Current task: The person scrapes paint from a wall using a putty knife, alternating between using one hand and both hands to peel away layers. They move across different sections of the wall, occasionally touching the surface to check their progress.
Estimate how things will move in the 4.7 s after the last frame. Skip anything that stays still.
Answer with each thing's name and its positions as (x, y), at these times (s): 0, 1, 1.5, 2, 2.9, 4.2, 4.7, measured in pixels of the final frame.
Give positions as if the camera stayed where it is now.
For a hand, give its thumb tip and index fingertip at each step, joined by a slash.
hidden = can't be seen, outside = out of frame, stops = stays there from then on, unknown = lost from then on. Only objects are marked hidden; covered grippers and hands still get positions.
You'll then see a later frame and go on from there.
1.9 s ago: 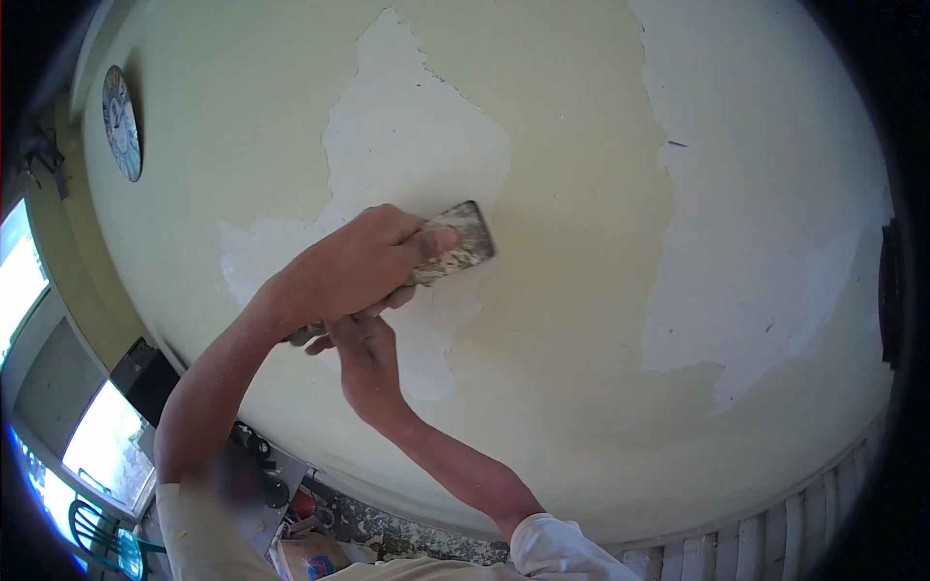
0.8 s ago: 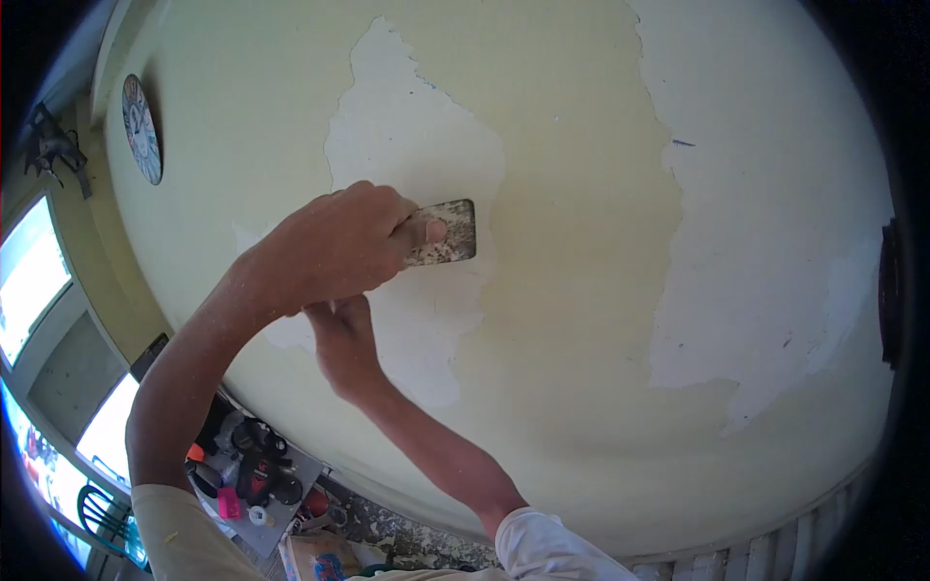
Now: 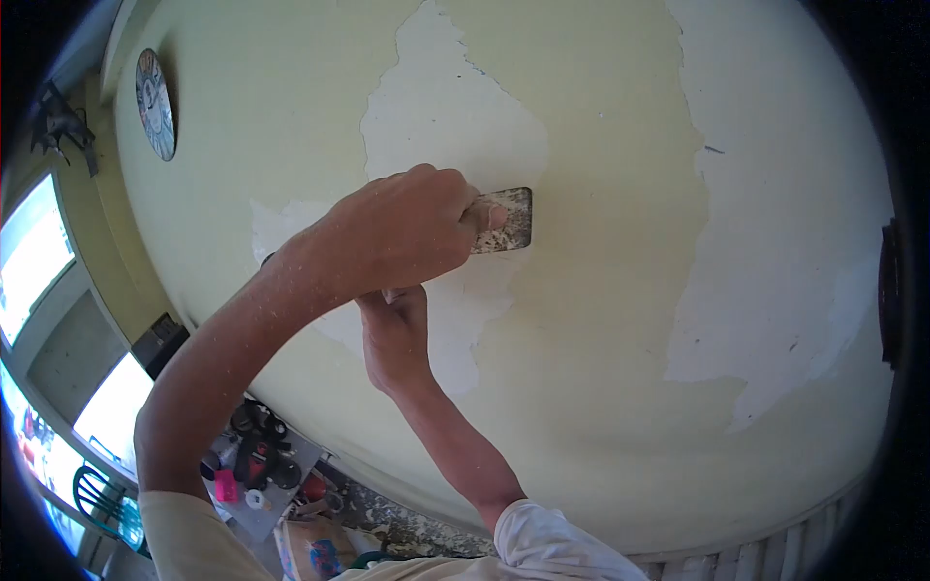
putty knife with dark handle: (465, 228) (547, 443) (778, 344) (765, 294) (764, 228) (760, 125) (723, 83)
left hand: (463, 222)/(445, 229) (322, 395)/(305, 373) (436, 419)/(405, 385) (445, 415)/(417, 385) (432, 411)/(414, 385) stops
right hand: (344, 278)/(335, 263) (552, 476)/(563, 456) (790, 366)/(804, 342) (782, 319)/(797, 288) (799, 257)/(814, 234) (795, 138)/(810, 142) (754, 83)/(777, 84)

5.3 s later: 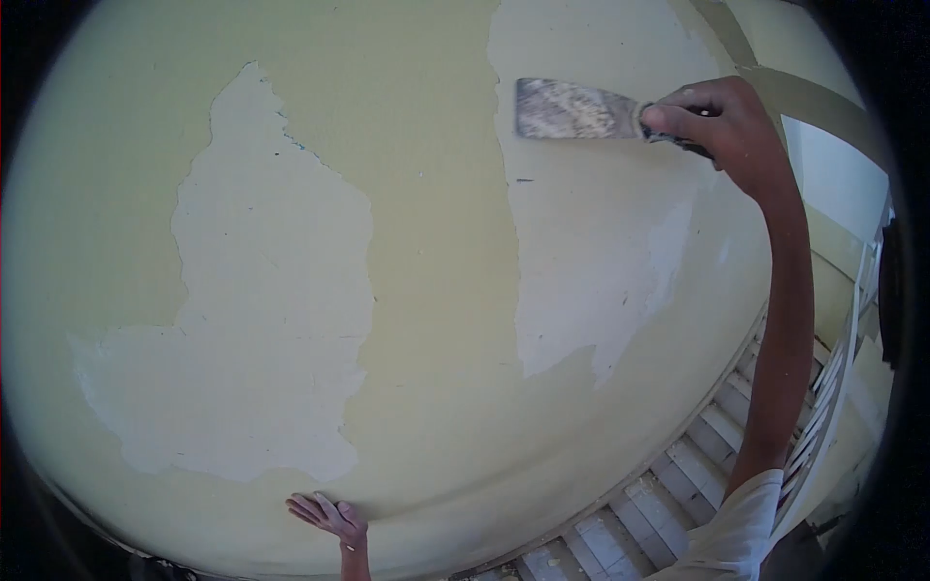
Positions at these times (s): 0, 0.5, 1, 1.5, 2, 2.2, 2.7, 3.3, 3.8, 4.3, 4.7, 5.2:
putty knife with dark handle: (628, 119) (547, 155) (561, 224) (521, 232) (483, 557) outside outside (420, 564) (317, 570) (250, 540) stops
right hand: (644, 125)/(660, 127) (576, 176)/(584, 165) (588, 243)/(591, 203) (551, 264)/(563, 224) (494, 567)/(494, 560) outside outside outside/(441, 568) outside (260, 571)/(258, 572) (266, 576)/(267, 575) (272, 558)/(275, 561)

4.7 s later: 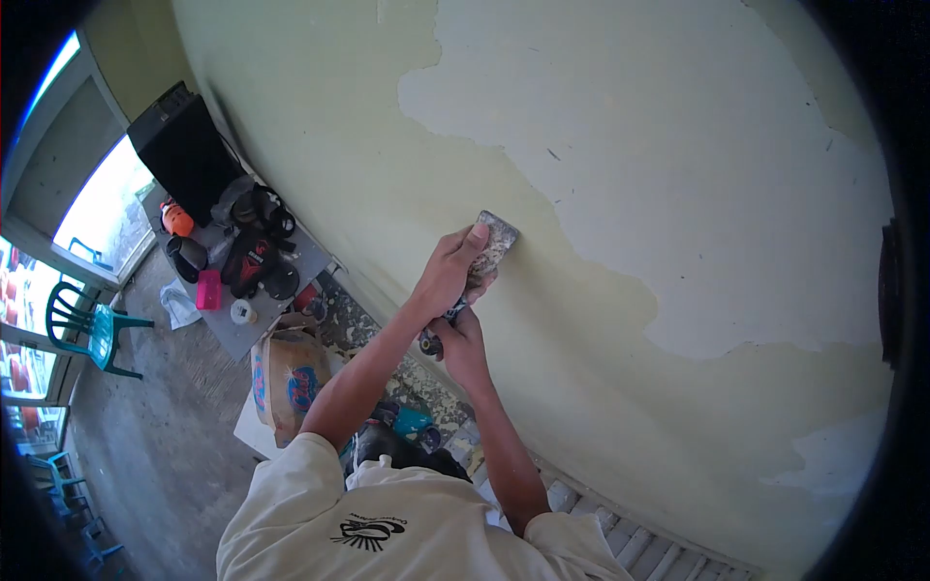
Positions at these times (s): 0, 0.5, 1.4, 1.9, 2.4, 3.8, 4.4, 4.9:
putty knife with dark handle: (468, 286) (485, 290) (479, 266) (421, 94) (390, 51) (497, 457) (596, 466) (594, 461)
left hand: (483, 219)/(497, 253) (476, 222)/(499, 253) (460, 194)/(492, 213) (400, 47)/(443, 67) (368, 17)/(401, 25) (381, 409)/(381, 392) (509, 438)/(516, 435) (616, 446)/(604, 446)
right hand: (430, 321)/(430, 318) (475, 319)/(469, 322) (478, 320)/(497, 278) (429, 145)/(437, 78) (387, 66)/(402, 35) (496, 480)/(506, 468) (581, 489)/(589, 477) (576, 480)/(582, 472)

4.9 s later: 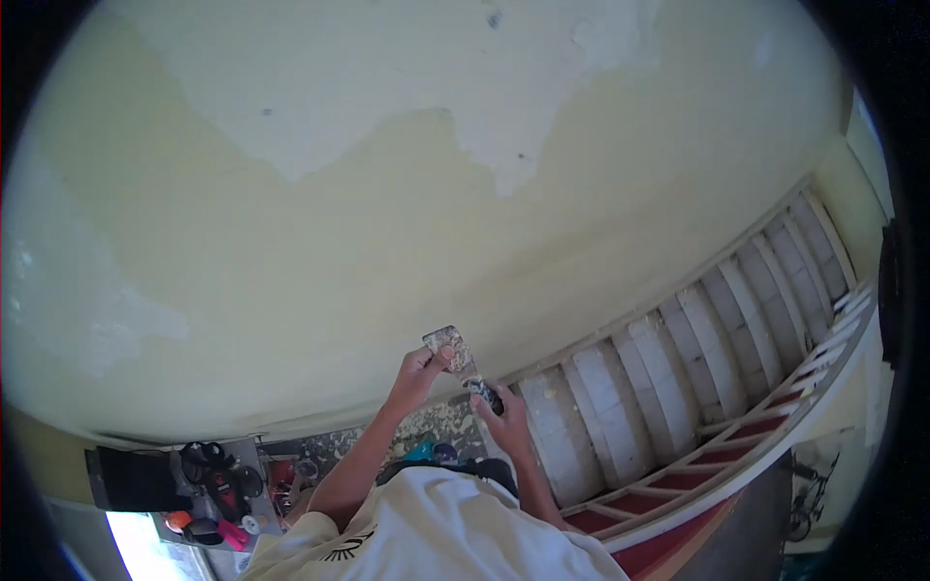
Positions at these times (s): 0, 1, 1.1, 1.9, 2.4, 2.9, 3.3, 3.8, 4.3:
putty knife with dark handle: (468, 373) (588, 254) (593, 249) (598, 215) (595, 206) (564, 203) (593, 196) (591, 185) (589, 163)
left hand: (451, 350)/(458, 355) (315, 350)/(275, 339) (304, 334)/(257, 320) (310, 321)/(267, 310) stops
right hand: (476, 401)/(482, 386) (601, 277)/(598, 247) (605, 271)/(600, 242) (627, 244)/(612, 213) (632, 234)/(612, 207) (612, 224)/(586, 203) (623, 222)/(597, 196) (618, 215)/(594, 186) (635, 194)/(609, 167)

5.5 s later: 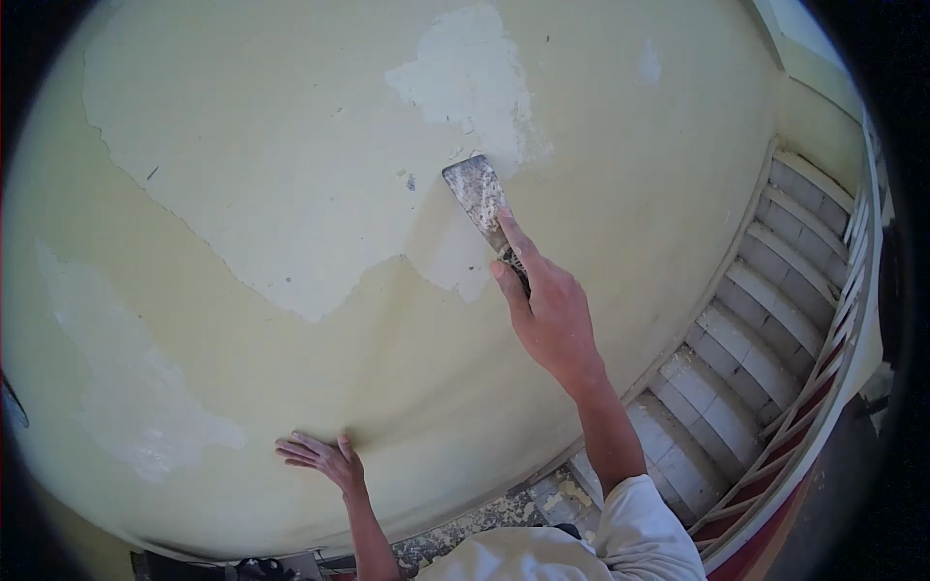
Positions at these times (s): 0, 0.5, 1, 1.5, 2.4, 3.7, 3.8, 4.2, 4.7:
putty knife with dark handle: (497, 232) (499, 242) (505, 256) (484, 298) (439, 305) (455, 112) (459, 80) outside outside
left hand: (341, 435)/(288, 435) (331, 455)/(271, 474) unknown
right hand: (503, 270)/(514, 211) (502, 284)/(519, 231) (505, 295)/(525, 243) (475, 328)/(491, 276) (425, 310)/(463, 277) (447, 103)/(477, 79) (451, 70)/(490, 44) outside outside

